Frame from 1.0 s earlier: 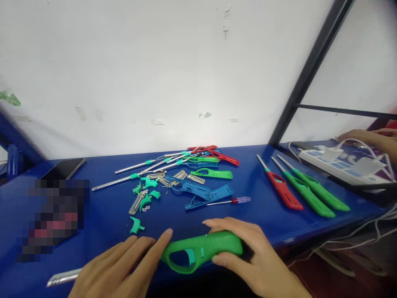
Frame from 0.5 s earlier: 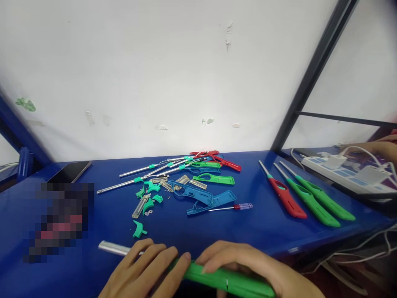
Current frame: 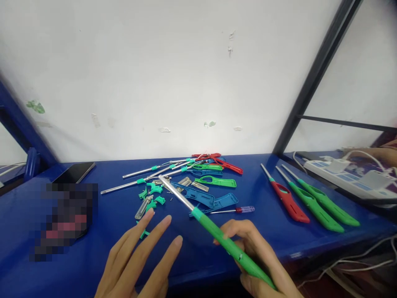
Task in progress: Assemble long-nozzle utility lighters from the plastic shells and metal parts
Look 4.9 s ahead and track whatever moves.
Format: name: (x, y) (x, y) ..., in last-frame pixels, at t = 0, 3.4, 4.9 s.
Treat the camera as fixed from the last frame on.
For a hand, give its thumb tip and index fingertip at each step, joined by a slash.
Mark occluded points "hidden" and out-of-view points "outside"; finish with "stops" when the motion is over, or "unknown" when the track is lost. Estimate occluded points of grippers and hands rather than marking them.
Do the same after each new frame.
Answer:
green long-nozzle lighter: (214, 231) (181, 254) (194, 248)
small red and purple screwdriver: (237, 210) (237, 210) (278, 210)
left hand: (151, 256)/(181, 242) (169, 269)/(186, 246) (170, 236)/(181, 230)
right hand: (241, 279)/(225, 240) (245, 220)/(232, 213) (288, 194)/(278, 188)

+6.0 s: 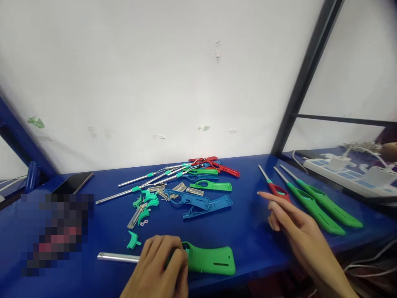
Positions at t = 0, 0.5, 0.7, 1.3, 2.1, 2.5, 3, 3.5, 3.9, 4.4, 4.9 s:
green long-nozzle lighter: (191, 256) (186, 258) (183, 258) (183, 258) (183, 258) (183, 258) (183, 258) (183, 258) (183, 258) (183, 260) (179, 253)
small red and purple screwdriver: (279, 222) (282, 233) (284, 234) (244, 221) (244, 227) (244, 228) (244, 228) (244, 229) (245, 229) (271, 242) (254, 239)
tiny screw: hidden hidden hidden (194, 227) (202, 236) (203, 238) (203, 239) (204, 242) (206, 244) (231, 254) (235, 254)
right hand: (271, 204)/(260, 193) (268, 205)/(257, 197) (268, 206)/(261, 199) (253, 222)/(264, 223) (253, 226)/(264, 227) (253, 226)/(263, 226) (253, 225)/(263, 227) (253, 226)/(264, 229) (253, 225)/(263, 226) (285, 237)/(302, 232) (252, 238)/(258, 231)

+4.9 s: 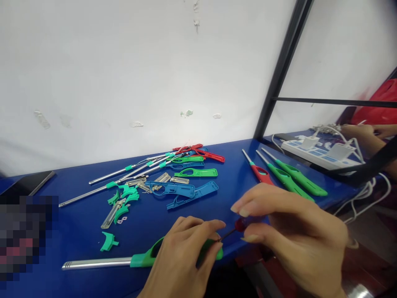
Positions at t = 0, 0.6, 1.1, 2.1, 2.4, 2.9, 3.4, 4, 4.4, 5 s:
green long-nozzle lighter: (158, 251) (159, 249) (155, 252) (115, 273) (114, 273) (114, 274) (114, 273) (112, 273) (112, 273) (109, 275)
small red and purple screwdriver: (238, 226) (231, 222) (223, 218) (181, 219) (179, 222) (180, 230) (181, 223) (180, 225) stops
left hand: (213, 238)/(226, 228) (219, 233)/(225, 240) (205, 251)/(219, 232) (177, 253)/(186, 233) (179, 253)/(186, 232) stops
right hand: (236, 224)/(242, 217) (222, 228)/(222, 215) (222, 213)/(211, 196) (184, 207)/(162, 195) (181, 211)/(164, 207) (180, 216)/(169, 208) (185, 211)/(167, 205) (181, 213)/(169, 207) (186, 209)/(168, 210) (183, 212)/(171, 214)

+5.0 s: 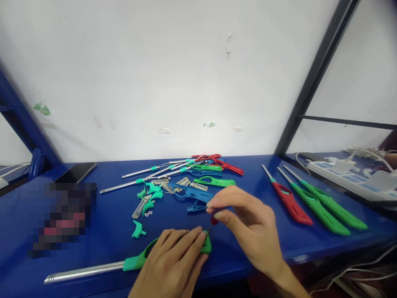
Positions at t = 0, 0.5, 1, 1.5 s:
right hand: (214, 210)/(207, 208) (211, 214)/(205, 201) (212, 209)/(202, 199) (216, 208)/(210, 206)

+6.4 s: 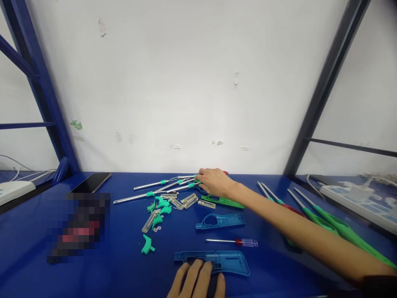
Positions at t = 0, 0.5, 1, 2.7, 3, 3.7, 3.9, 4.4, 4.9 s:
blue plastic shell half: hidden hidden (204, 267) (200, 275) stops
metal nozzle with teal collar and wires: (192, 185) (194, 174) (194, 251) (166, 270) (166, 273) (164, 271) stops
right hand: (200, 188)/(199, 182) (200, 176)/(199, 171) (203, 241)/(206, 250) (214, 267)/(207, 259) (214, 272)/(205, 263) (214, 274)/(205, 265) stops

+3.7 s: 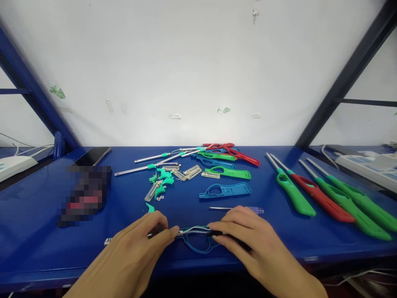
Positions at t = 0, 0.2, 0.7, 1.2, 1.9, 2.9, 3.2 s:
teal plastic trigger: (150, 209) (150, 209) (150, 209) (150, 209) (151, 212) (170, 220) (197, 245)
left hand: (160, 235)/(178, 241) (158, 235)/(179, 241) (173, 236)/(179, 235) (178, 233)/(182, 234) (154, 205)/(152, 200) (172, 235)/(168, 213) (190, 255)/(195, 238)
right hand: (217, 237)/(207, 231) (216, 238)/(207, 232) (217, 238)/(206, 231) (218, 238)/(208, 233) (218, 238)/(207, 233) (221, 232)/(215, 231) (223, 229)/(223, 235)

